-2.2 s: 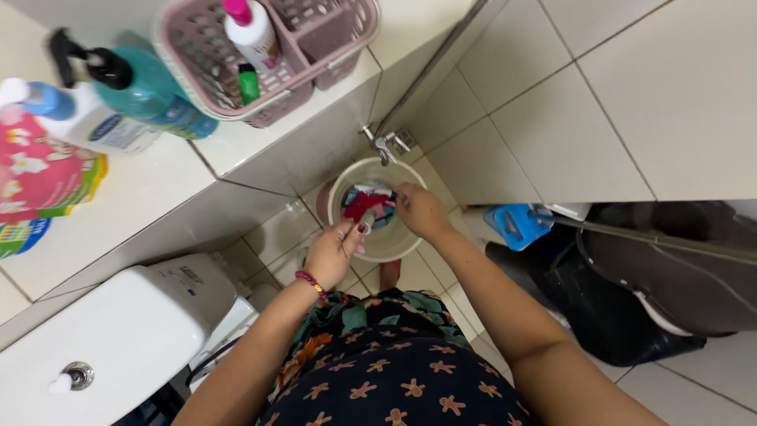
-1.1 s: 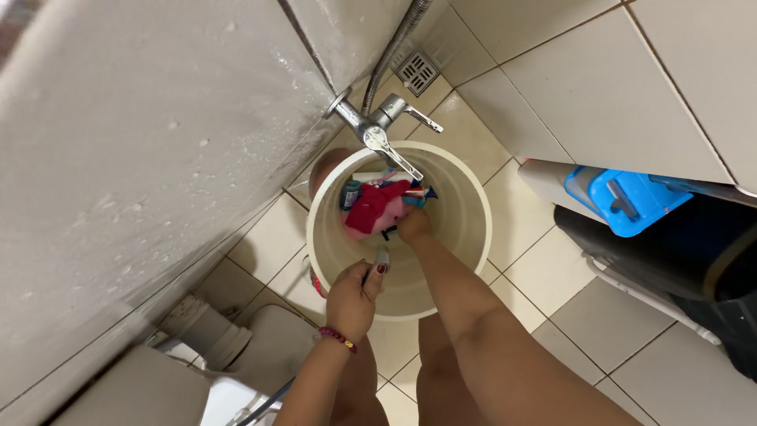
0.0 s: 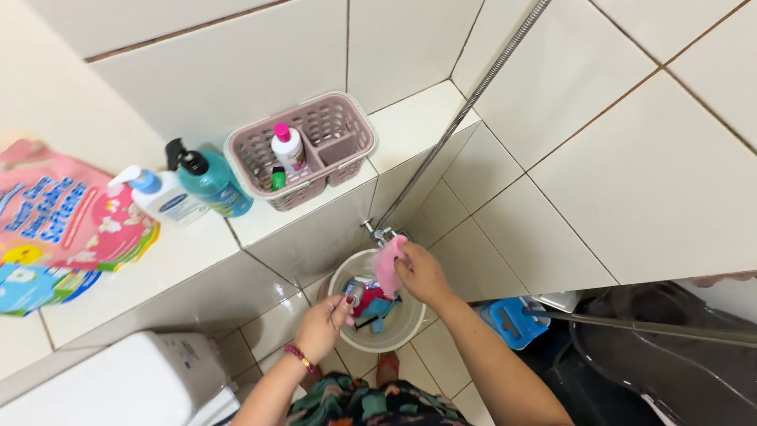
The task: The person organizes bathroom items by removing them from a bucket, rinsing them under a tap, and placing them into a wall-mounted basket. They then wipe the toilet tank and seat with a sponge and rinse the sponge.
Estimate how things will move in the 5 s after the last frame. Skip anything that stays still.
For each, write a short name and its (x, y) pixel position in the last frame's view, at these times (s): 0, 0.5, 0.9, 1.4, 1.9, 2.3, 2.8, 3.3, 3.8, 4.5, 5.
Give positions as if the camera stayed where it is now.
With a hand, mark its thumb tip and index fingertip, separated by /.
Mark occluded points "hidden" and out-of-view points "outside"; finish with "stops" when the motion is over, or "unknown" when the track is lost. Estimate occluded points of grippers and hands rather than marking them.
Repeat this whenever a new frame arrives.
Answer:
metal bidet sprayer: (355, 293) (300, 271) (252, 228) (237, 142) (271, 159) (356, 259) (374, 300) (372, 299) (372, 297) (369, 301) (359, 309)
pink mesh soap pouch: (388, 266) (331, 244) (293, 119) (294, 114) (309, 120) (314, 148) stops
left hand: (349, 299)/(352, 308) (286, 283)/(302, 290) (229, 237)/(262, 255) (212, 153)/(257, 178) (251, 164)/(286, 189) (351, 265)/(352, 279) (373, 304)/(370, 310) (371, 301)/(369, 307) (371, 298)/(369, 305) (368, 303)/(367, 310) (356, 314)/(355, 320)
right hand: (399, 261)/(401, 251) (356, 223)/(364, 218) (315, 85)/(317, 77) (307, 84)/(304, 80) (327, 119)/(317, 86) (390, 245)/(389, 224) (392, 316)/(393, 303) (370, 311)/(370, 303) (383, 304)/(386, 300) (385, 305)/(387, 306) (395, 304)/(400, 307)

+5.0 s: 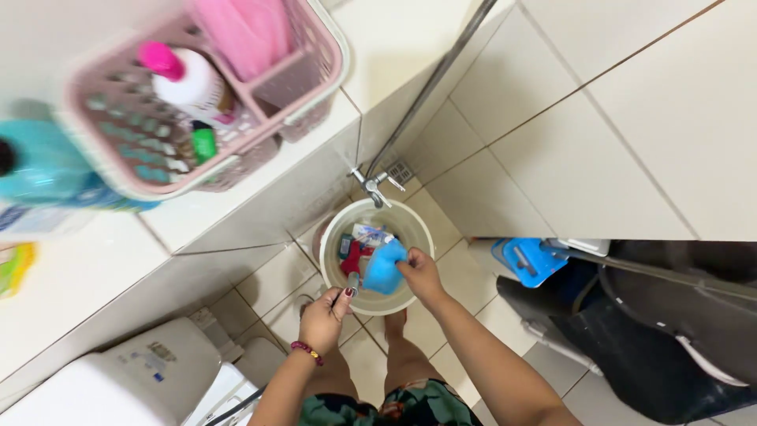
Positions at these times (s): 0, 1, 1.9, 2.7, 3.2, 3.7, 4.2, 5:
metal bidet sprayer: (352, 283) (200, 203) (197, 135) (349, 264) (364, 269) (360, 270) (365, 283) (412, 280)
blue mesh soap pouch: (383, 267) (340, 82) (289, 62) (291, 74) stops
red cloth: (354, 257) (354, 257) (354, 257) (354, 257) (354, 257) (359, 253) (388, 256) (398, 214)
left hand: (350, 291)/(349, 297) (163, 229)/(231, 244) (160, 147)/(231, 187) (346, 271)/(348, 279) (364, 274)/(360, 282) (359, 276)/(357, 280) (361, 293)/(357, 297) (408, 297)/(399, 301)
right hand: (398, 266)/(405, 269) (359, 50)/(341, 31) (298, 47)/outside (415, 254)/(417, 225) (378, 282)/(378, 269) (361, 267)/(362, 263) (398, 245)/(391, 245) (437, 228)/(424, 218)

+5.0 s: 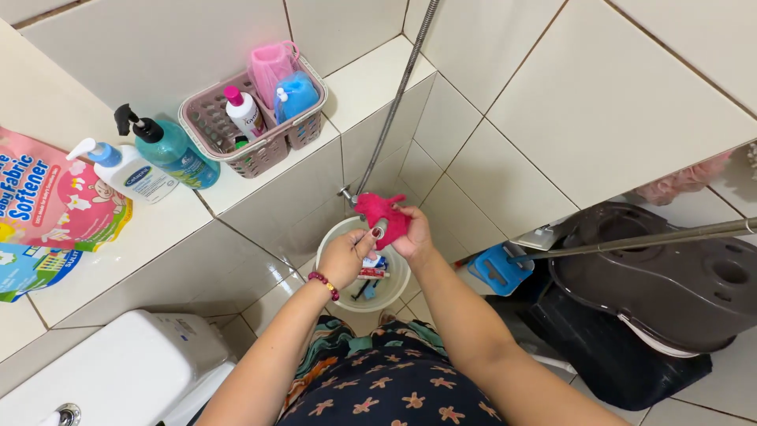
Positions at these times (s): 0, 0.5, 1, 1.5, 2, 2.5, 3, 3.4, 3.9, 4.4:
metal bidet sprayer: (378, 228) (390, 226) (393, 227) (390, 226) (395, 224) (393, 230) (387, 233) (333, 219) (189, 194) (252, 205)
red cloth: (384, 217) (385, 208) (389, 222) (396, 231) (386, 222) (398, 228) (397, 230) (369, 205) (229, 113) (222, 147)
left hand: (375, 236)/(373, 247) (388, 232)/(383, 246) (392, 230)/(387, 246) (391, 229)/(389, 240) (392, 230)/(388, 246) (391, 233)/(386, 250) (385, 236)/(383, 246) (328, 225)/(335, 234) (174, 204)/(210, 213) (240, 215)/(259, 227)
right hand: (404, 210)/(395, 205) (388, 206)/(372, 198) (388, 196)/(371, 199) (403, 189)/(398, 208) (383, 214)/(380, 217) (390, 208)/(384, 211) (395, 206)/(391, 213) (353, 209)/(351, 193) (196, 125)/(181, 85) (266, 180)/(256, 165)

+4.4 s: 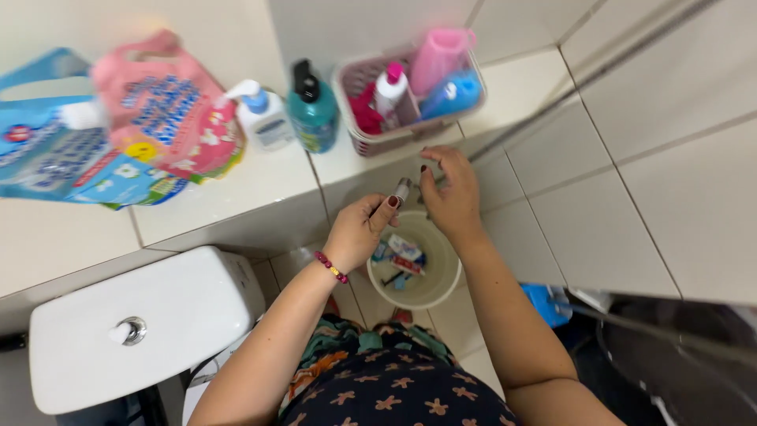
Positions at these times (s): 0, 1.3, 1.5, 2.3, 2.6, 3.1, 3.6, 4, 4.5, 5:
metal bidet sprayer: (401, 192) (415, 258) (418, 251) (419, 251) (448, 238) (495, 225) (464, 198) (448, 202) (424, 131) (405, 127)
blue and white toothbrush: hidden (418, 242) (416, 241) (408, 245) (443, 217) (489, 191) (477, 188) (502, 154) (535, 40) (473, 48)
pink toothbrush with blue head: hidden hidden (412, 247) (411, 254) (444, 233) (491, 205) (475, 208) (541, 168) (553, 59) (473, 67)
left hand: (395, 202)/(393, 213) (415, 260)/(411, 266) (418, 252)/(413, 258) (419, 254)/(412, 255) (449, 241)/(440, 249) (493, 233)/(478, 244) (463, 201)/(455, 215) (445, 210)/(440, 223) (418, 140)/(419, 159) (399, 136)/(403, 157)
right hand: (427, 173)/(426, 155) (407, 238)/(404, 244) (406, 243)/(403, 245) (406, 247)/(407, 245) (436, 231)/(436, 220) (482, 206)/(480, 197) (470, 205)/(470, 197) (515, 151)/(506, 138) (526, 39)/(530, 19) (460, 67)/(468, 67)

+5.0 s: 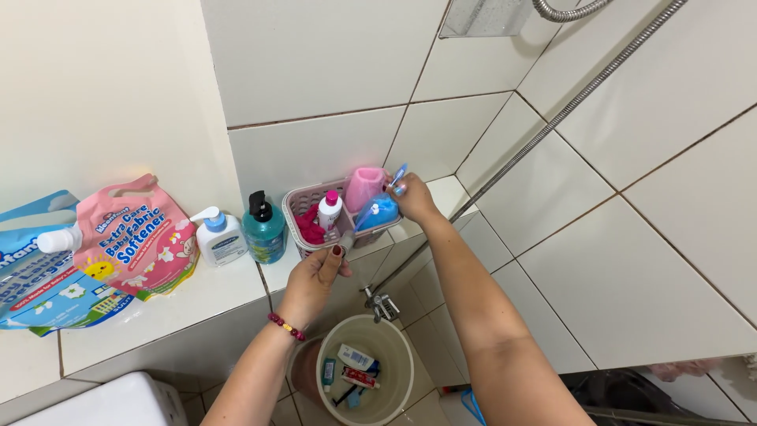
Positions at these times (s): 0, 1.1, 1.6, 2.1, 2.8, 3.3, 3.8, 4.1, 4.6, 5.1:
metal bidet sprayer: (343, 243) (360, 246) (361, 248) (364, 254) (383, 315) (378, 350) (371, 340) (370, 340) (373, 347) (405, 342)
pink toothbrush with blue head: (399, 191) (418, 192) (405, 205) hidden hidden hidden hidden hidden hidden (401, 203)
red toothpaste tube: (360, 377) (360, 377) (360, 377) (360, 377) (360, 377) (360, 377) (358, 352) (356, 332) (368, 352) (406, 326)
white shampoo bottle with blue cap: (357, 359) (357, 359) (357, 359) (357, 359) (357, 359) (357, 359) (357, 359) (360, 335) (348, 372) (378, 333)
left hand: (338, 251)/(344, 266) (357, 253)/(358, 272) (355, 257)/(359, 271) (360, 260)/(362, 274) (383, 319)/(380, 333) (378, 353)/(373, 359) (372, 341)/(367, 348) (370, 341)/(366, 347) (372, 349)/(367, 354) (403, 346)/(395, 353)
right hand: (389, 191)/(395, 190) (400, 197)/(416, 184) (401, 211)/(410, 177) (395, 229)/(411, 180) (418, 339)/(438, 307) (380, 365)/(383, 352) (372, 351)/(372, 350) (369, 334)/(375, 322) (365, 346)/(362, 348) (404, 319)/(399, 319)

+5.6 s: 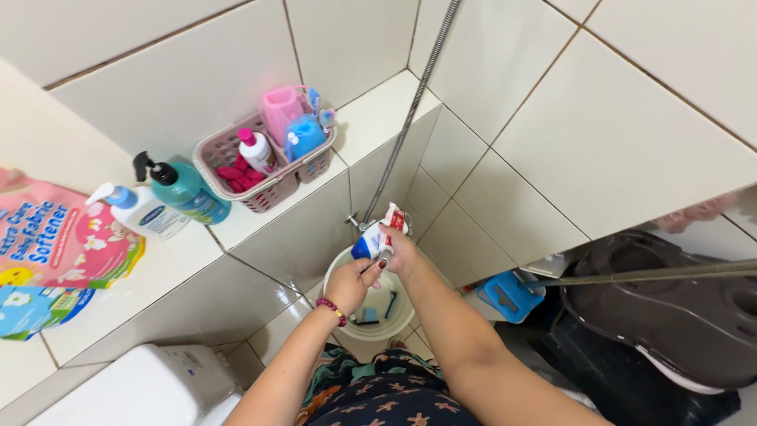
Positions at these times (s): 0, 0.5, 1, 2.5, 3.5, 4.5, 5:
metal bidet sprayer: (383, 257) (365, 241) (324, 248) (233, 230) (265, 233) (262, 249) (265, 250)
red toothpaste tube: (395, 225) (379, 251) (392, 211) (278, 144) hidden hidden (259, 173)
white shampoo bottle with blue cap: (374, 240) (373, 234) (385, 227) (295, 214) (323, 176) (288, 172) (291, 152)
left hand: (382, 264)/(378, 276) (362, 246)/(363, 261) (318, 254)/(326, 268) (214, 243)/(249, 252) (272, 248)/(263, 240) (270, 271)/(251, 231) (273, 272)/(255, 233)
right hand: (381, 225)/(379, 227) (380, 257)/(378, 233) (376, 233)/(372, 219) (266, 150)/(262, 131) (295, 201)/(296, 187) (239, 182)/(224, 162) (226, 144)/(246, 137)

